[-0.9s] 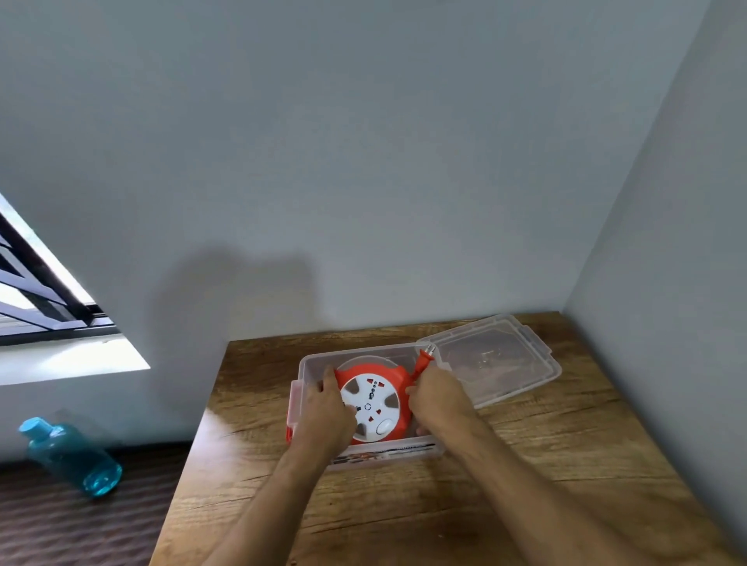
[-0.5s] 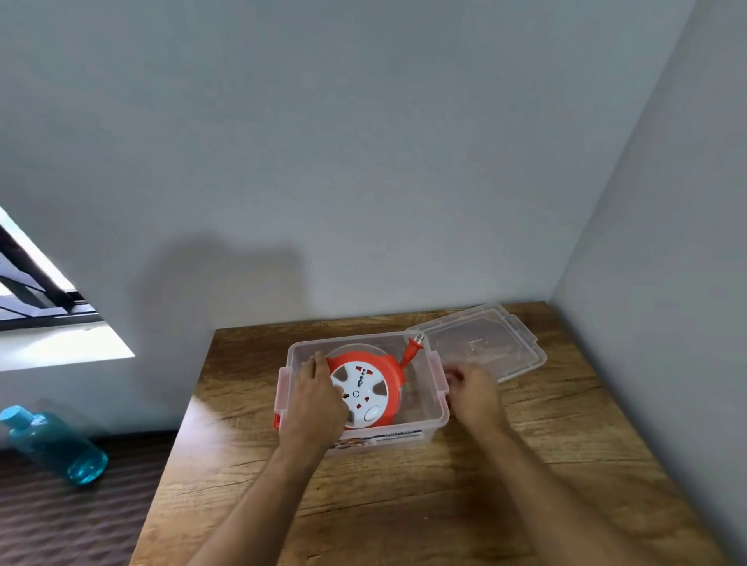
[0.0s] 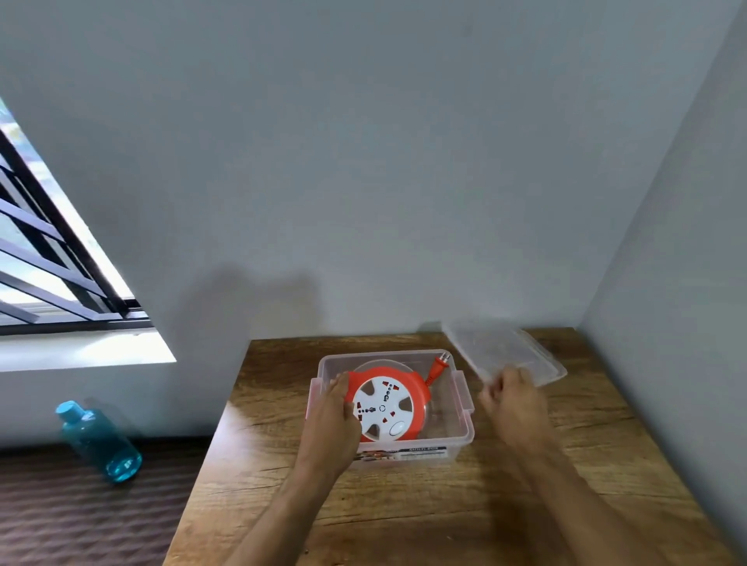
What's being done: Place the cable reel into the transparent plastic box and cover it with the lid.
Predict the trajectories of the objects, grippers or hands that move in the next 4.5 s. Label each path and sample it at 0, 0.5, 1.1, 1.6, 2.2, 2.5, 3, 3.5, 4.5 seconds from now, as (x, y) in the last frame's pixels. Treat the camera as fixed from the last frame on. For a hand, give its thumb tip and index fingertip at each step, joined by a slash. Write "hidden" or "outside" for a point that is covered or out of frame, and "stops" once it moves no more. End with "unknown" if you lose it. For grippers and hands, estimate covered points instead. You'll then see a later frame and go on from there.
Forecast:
transparent plastic lid: (504, 352) (404, 335) (391, 391) (389, 390) (388, 393) (388, 396) (389, 396) (390, 400) (386, 387)
left hand: (349, 399)/(354, 368) (313, 360)/(337, 359) (315, 382)/(312, 396) (316, 387)/(319, 395) (317, 404)/(314, 398) (317, 409)/(316, 417) (313, 404)/(316, 412) (315, 415)/(326, 429) (310, 281)/(274, 250)
right hand: (487, 386)/(495, 388) (478, 362)/(472, 360) (461, 390)/(466, 418) (461, 401)/(464, 407) (462, 411)/(454, 403) (458, 413)/(451, 407) (459, 403)/(465, 404) (470, 396)/(470, 403) (427, 300)/(445, 257)

